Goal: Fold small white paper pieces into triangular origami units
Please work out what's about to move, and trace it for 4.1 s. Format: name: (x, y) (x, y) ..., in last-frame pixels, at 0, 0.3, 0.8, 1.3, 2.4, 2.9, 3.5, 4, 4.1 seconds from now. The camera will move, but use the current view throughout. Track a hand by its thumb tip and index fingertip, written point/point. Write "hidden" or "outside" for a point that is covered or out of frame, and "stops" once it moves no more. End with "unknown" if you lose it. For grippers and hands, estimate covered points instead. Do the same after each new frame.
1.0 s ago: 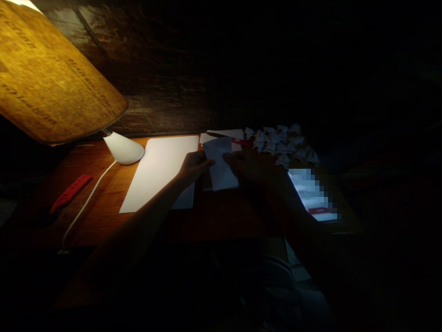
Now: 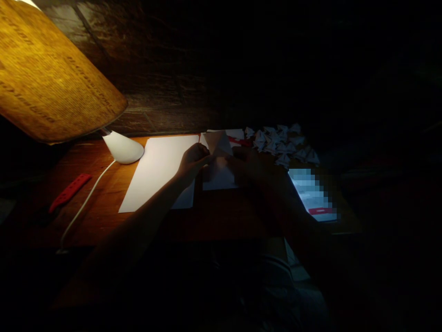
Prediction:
small folded white paper: (220, 155) (220, 155) (219, 156) (217, 159) (218, 160) (218, 160) (219, 161) (219, 166) (219, 166)
left hand: (215, 157)/(207, 155) (216, 159)/(207, 158) (213, 159)/(208, 150) (214, 159)/(211, 154) (214, 158)/(210, 156) (209, 157)/(209, 153) (215, 160)/(215, 160) (215, 168)/(213, 166) (215, 169)/(215, 166)
right hand: (221, 156)/(230, 162) (219, 155)/(230, 163) (225, 156)/(228, 147) (224, 156)/(224, 154) (228, 151)/(229, 147) (222, 162)/(225, 158) (227, 164)/(224, 155) (225, 164)/(224, 166) (225, 166)/(223, 167)

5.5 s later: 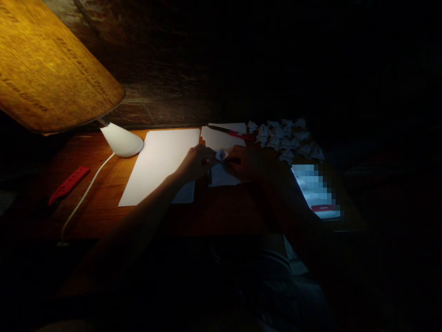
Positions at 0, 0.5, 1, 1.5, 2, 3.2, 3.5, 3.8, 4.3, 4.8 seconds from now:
right hand: (227, 165)/(222, 165) (228, 165)/(225, 166) (223, 161)/(226, 166) (227, 158)/(226, 161) (228, 159)/(219, 156) (224, 162)/(220, 157) (225, 163)/(220, 159) (227, 165)/(220, 162) stops

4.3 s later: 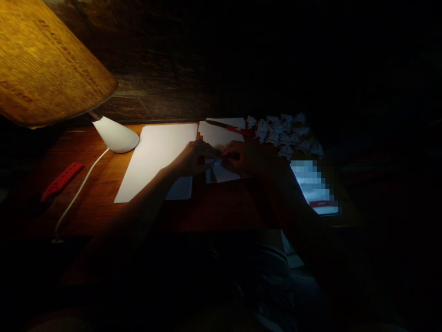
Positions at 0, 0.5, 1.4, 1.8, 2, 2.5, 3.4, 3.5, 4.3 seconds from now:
left hand: (213, 165)/(219, 161) (212, 163)/(216, 161) (212, 163)/(214, 164) (212, 163)/(215, 161) (211, 162)/(215, 162) (214, 162)/(218, 162) (215, 156)/(215, 153) (216, 154)/(215, 150) (216, 148)/(214, 150)
right hand: (224, 162)/(218, 159) (229, 160)/(220, 160) (232, 160)/(221, 162) (231, 161)/(220, 162) (229, 160)/(221, 163) (229, 158)/(221, 160) (220, 158)/(221, 156) (218, 155)/(220, 156) (217, 151)/(220, 154)

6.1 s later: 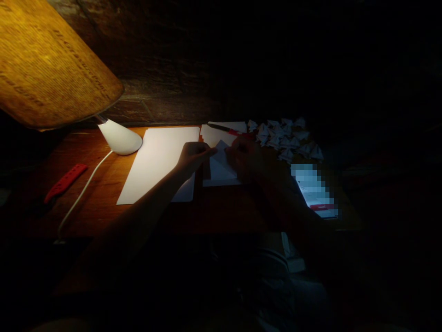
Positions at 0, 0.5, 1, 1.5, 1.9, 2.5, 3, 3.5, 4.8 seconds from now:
right hand: (224, 147)/(233, 153) (225, 146)/(236, 153) (227, 145)/(234, 151) (223, 149)/(231, 156) (224, 150)/(230, 155) (222, 153)/(227, 156) (223, 153)/(227, 157) (221, 155)/(226, 159) (222, 154)/(229, 157)

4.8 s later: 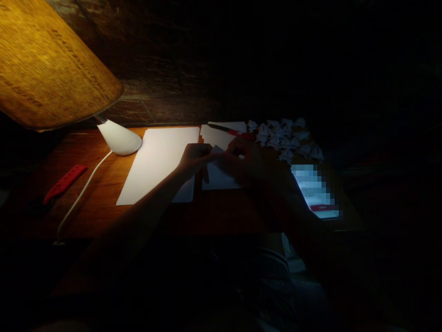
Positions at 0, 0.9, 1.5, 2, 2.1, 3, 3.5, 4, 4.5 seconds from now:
small folded white paper: (217, 161) (221, 162) (222, 161) (219, 162) (217, 160) (218, 162) (220, 162) (221, 161) (223, 152)
left hand: (221, 155)/(212, 161) (224, 156)/(214, 158) (220, 154)/(213, 157) (221, 156)/(213, 160) (218, 153)/(210, 159) (217, 152)/(213, 153) (215, 149)/(219, 150) (222, 154)/(219, 156) (216, 156)/(209, 154)
right hand: (222, 155)/(229, 157) (218, 154)/(223, 153) (221, 149)/(228, 153) (219, 151)/(226, 156) (220, 151)/(227, 156) (219, 154)/(225, 156) (223, 155)/(226, 154) (222, 157)/(225, 148) (222, 154)/(226, 149)

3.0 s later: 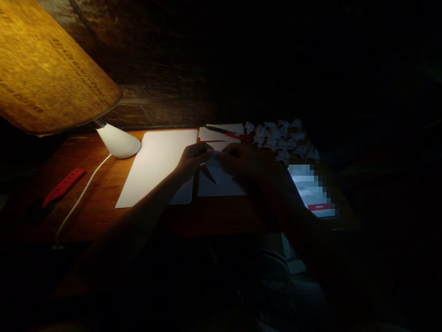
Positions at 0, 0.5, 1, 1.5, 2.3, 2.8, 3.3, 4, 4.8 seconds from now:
small folded white paper: (215, 164) (218, 163) (219, 163) (221, 154) (214, 156) stops
left hand: (215, 154)/(211, 155) (213, 151)/(217, 152) (220, 156)/(217, 158) (214, 158)/(207, 156) (213, 165)/(203, 163) (213, 164)/(204, 165) (213, 162)/(209, 164) (212, 163)/(206, 163) (213, 163)/(205, 163)
right hand: (217, 156)/(223, 158) (221, 157)/(223, 156) (220, 159)/(223, 150) (220, 155)/(223, 151) (223, 163)/(229, 163) stops

